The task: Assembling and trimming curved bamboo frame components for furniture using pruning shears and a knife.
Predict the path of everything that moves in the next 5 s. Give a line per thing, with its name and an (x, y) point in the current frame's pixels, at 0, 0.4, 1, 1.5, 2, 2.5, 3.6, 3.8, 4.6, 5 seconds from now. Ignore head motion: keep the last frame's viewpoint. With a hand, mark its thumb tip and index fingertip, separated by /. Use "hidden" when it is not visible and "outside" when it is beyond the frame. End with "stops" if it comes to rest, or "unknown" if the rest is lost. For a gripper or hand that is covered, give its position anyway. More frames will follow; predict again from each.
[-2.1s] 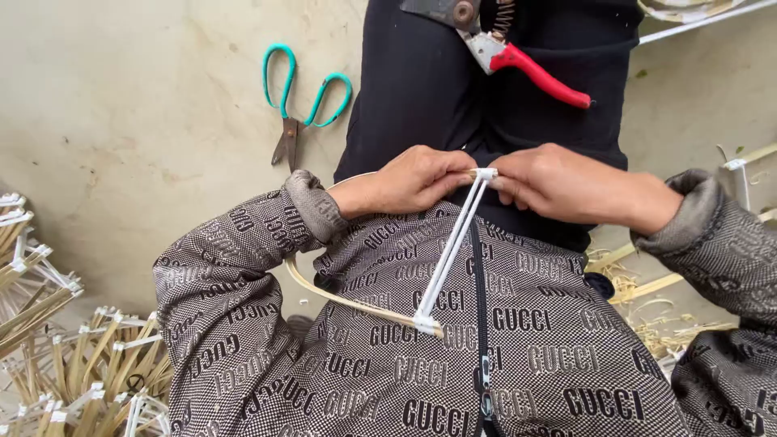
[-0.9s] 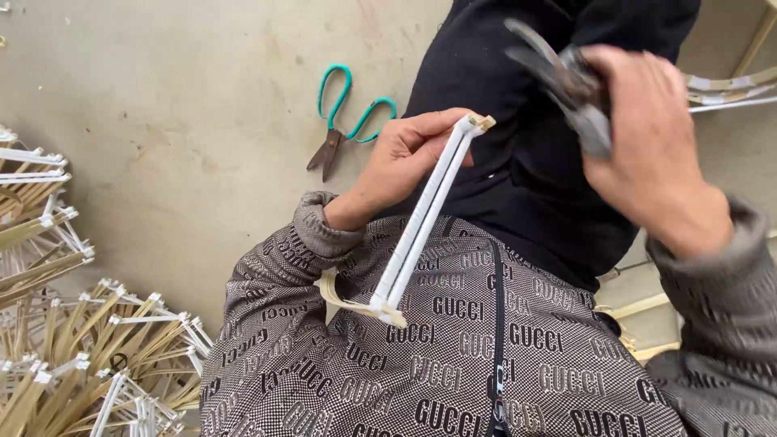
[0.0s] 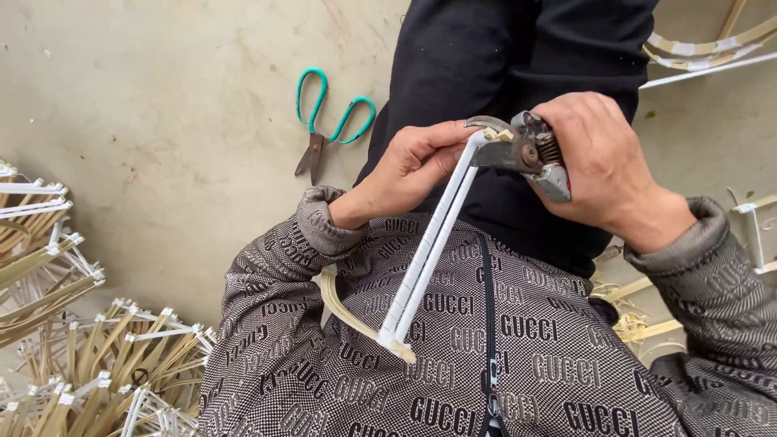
curved bamboo frame with white crossbars: (398, 273) (400, 258) (376, 153) (492, 128) (574, 165) (407, 121) (554, 196) (554, 206) (518, 210) (516, 210)
red-handled pruning shears: (537, 148) (537, 136) (523, 127) (540, 112) stops
wooden-handled knife: hidden hidden hidden hidden hidden (667, 268) (585, 284) (572, 277) (599, 275) (638, 261)
left hand: (466, 152)/(491, 127) (466, 140)/(488, 119) (308, 39)/(323, 22) (439, 183)/(430, 40) (501, 127)/(530, 22) (478, 139)/(486, 110) (465, 170)/(483, 161) (466, 180)/(479, 171) (454, 191)/(468, 176) (453, 193)/(465, 179)
right hand: (532, 157)/(538, 106) (535, 134)/(544, 107) (502, 182)/(518, 98) (530, 135)/(519, 108) (543, 160)/(540, 112) (776, 200)/(761, 203) (536, 202)/(536, 140) (514, 193)/(502, 160) (535, 178)/(525, 142) (565, 173)/(555, 126)

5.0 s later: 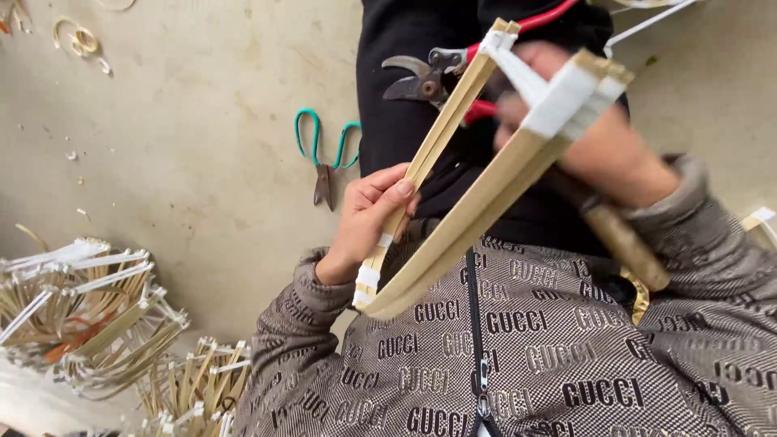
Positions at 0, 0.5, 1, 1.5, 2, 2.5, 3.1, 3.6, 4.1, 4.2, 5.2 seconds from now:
curved bamboo frame with white crossbars: (480, 182) (484, 184) (488, 184) (498, 186) (460, 175) (358, 136) (360, 81) outside (715, 44) (688, 60) hidden
wooden-handled knife: (585, 204) (551, 245) (550, 244) (555, 237) (570, 222) (521, 108) outside (698, 60) (677, 101) (673, 108) (673, 108)
left hand: (406, 185)/(422, 166) (406, 183)/(422, 162) (403, 182)/(419, 161) (402, 180)/(419, 158) (401, 187)/(419, 167) (401, 189)/(428, 171) (399, 139)/(419, 130) (430, 91)/(408, 5) (495, 198)/(516, 192) (487, 199)/(503, 200) (343, 79)/(363, 35)
right hand: (489, 134)/(470, 88) (449, 167)/(434, 131) (451, 173)/(438, 124) (454, 158)/(433, 136) (489, 123)/(472, 85) (500, 126)/(534, 48) outside (676, 56)/outside (608, 33)/(590, 24) (596, 46)/(576, 40) outside

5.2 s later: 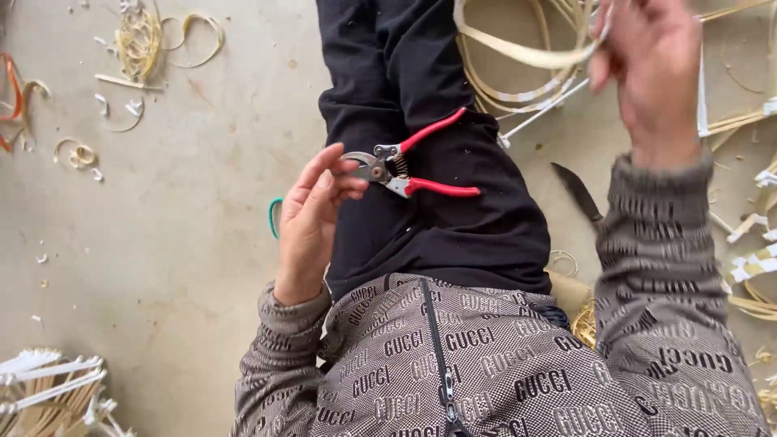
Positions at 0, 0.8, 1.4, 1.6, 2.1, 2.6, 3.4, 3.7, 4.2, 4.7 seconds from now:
curved bamboo frame with white crossbars: (534, 36) (345, 152) (363, 203) (345, 209) (285, 228) (346, 166) (351, 238) (357, 209) (465, 246) (394, 196)
left hand: (325, 175)/(339, 148) (245, 192)/(241, 169) (249, 154)/(229, 127) (258, 142)/(253, 114) (238, 171)/(266, 150) (221, 167)/(221, 145) (339, 148)/(352, 119) (316, 140)/(325, 111) (340, 160)/(366, 188) (358, 197)/(378, 181)
right hand: (616, 4)/(604, 13) (427, 183)/(419, 157) (411, 239)/(405, 221) (404, 263)/(386, 251) (415, 206)/(407, 191) (404, 161)/(392, 130) (367, 196)/(358, 193) (367, 197)/(350, 186) (442, 200)/(418, 201) (578, 120)/(576, 109)

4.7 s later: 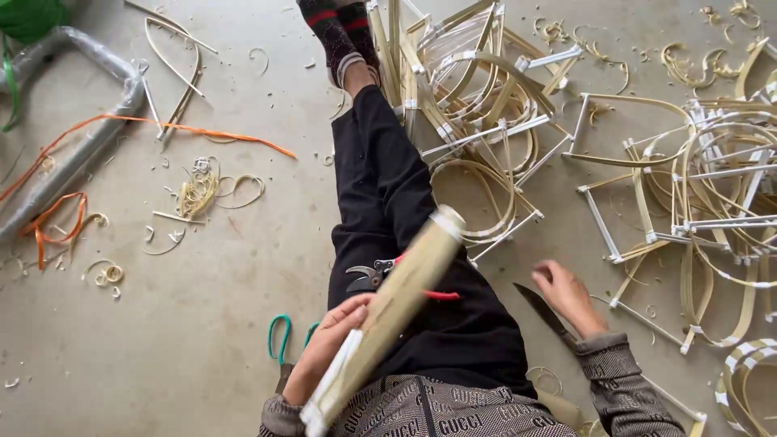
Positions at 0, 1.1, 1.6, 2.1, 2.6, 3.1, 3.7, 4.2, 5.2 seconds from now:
curved bamboo frame with white crossbars: (388, 316) (327, 260) (381, 268) (423, 288) (441, 305) (457, 329) (465, 353) (456, 348) (449, 359)
wooden-handled knife: (549, 318) (561, 329) (568, 320) (470, 354) (432, 359) (422, 363) (404, 356) (451, 362) (386, 359)
left hand: (360, 312)/(377, 300) (345, 296)/(361, 277) (348, 288)/(366, 276) (358, 291)/(376, 274) (366, 292)/(387, 287) (372, 312)/(392, 311) (377, 298)/(396, 295) (358, 319)/(376, 317) (359, 327)/(379, 325)
right hand: (534, 269)/(532, 261) (551, 308)/(572, 300) (570, 304)/(578, 298) (479, 298)/(436, 307) (405, 333)/(394, 303) (403, 344)/(394, 311) (401, 349)/(390, 305) (431, 318)/(428, 292) (394, 359)/(381, 324)

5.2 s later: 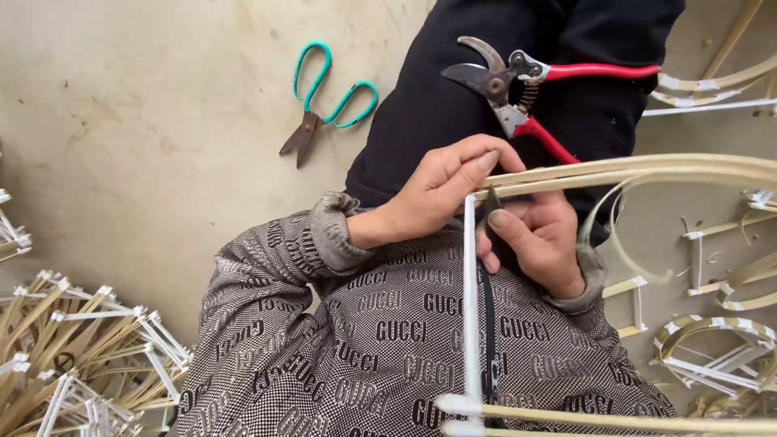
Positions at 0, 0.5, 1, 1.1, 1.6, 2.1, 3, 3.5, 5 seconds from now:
curved bamboo frame with white crossbars: (607, 291) (596, 283) (608, 288) (604, 288) (588, 283) (580, 285) (528, 294) (498, 291) hidden
wooden-handled knife: (493, 212) (567, 217) (504, 217) (497, 219) (509, 217) (508, 218) (495, 231) (498, 217) (576, 227)
left hand: (487, 157)/(516, 169) (449, 172)/(472, 179) (473, 170)/(499, 175) (464, 175)/(489, 180) (439, 180)/(463, 186) (427, 191)/(450, 196) (443, 206)/(444, 223) (414, 207)/(420, 219) unknown
right hand: (500, 214)/(503, 155) (576, 192)/(571, 165) (507, 211)/(506, 193) (499, 213)/(496, 203) (512, 207)/(504, 194) (518, 212)/(509, 194) (503, 220)/(501, 199) (502, 215)/(500, 195) (549, 236)/(596, 175)

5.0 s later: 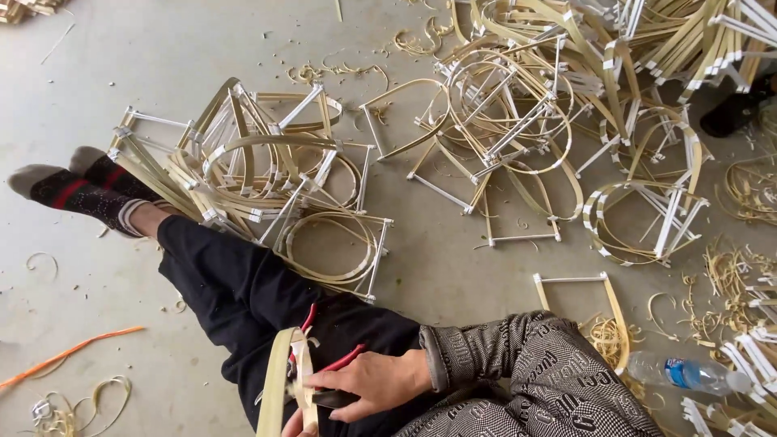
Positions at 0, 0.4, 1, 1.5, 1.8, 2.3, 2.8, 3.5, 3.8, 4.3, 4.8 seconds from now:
curved bamboo frame with white crossbars: hidden hidden outside outside (315, 426) (298, 349) (259, 399) (297, 387) (345, 349) (365, 353) (342, 354)
wooden-handled knife: (340, 398) (320, 381) (320, 338) (406, 418) (404, 375) (414, 401) (398, 424) (392, 412) (405, 380) (399, 372) (414, 367)
curled bamboo shaving: hidden hidden (278, 255) (229, 372) outside outside stops
right hand: (335, 420)/(306, 384) (322, 398)/(295, 381) (255, 339)/(233, 311) outside/(264, 381) (307, 361)/(283, 326) (365, 372)/(342, 366) (364, 396)/(343, 377) (352, 376)/(333, 360) (350, 316)/(338, 323) (349, 319)/(325, 330) (362, 316)/(338, 326)

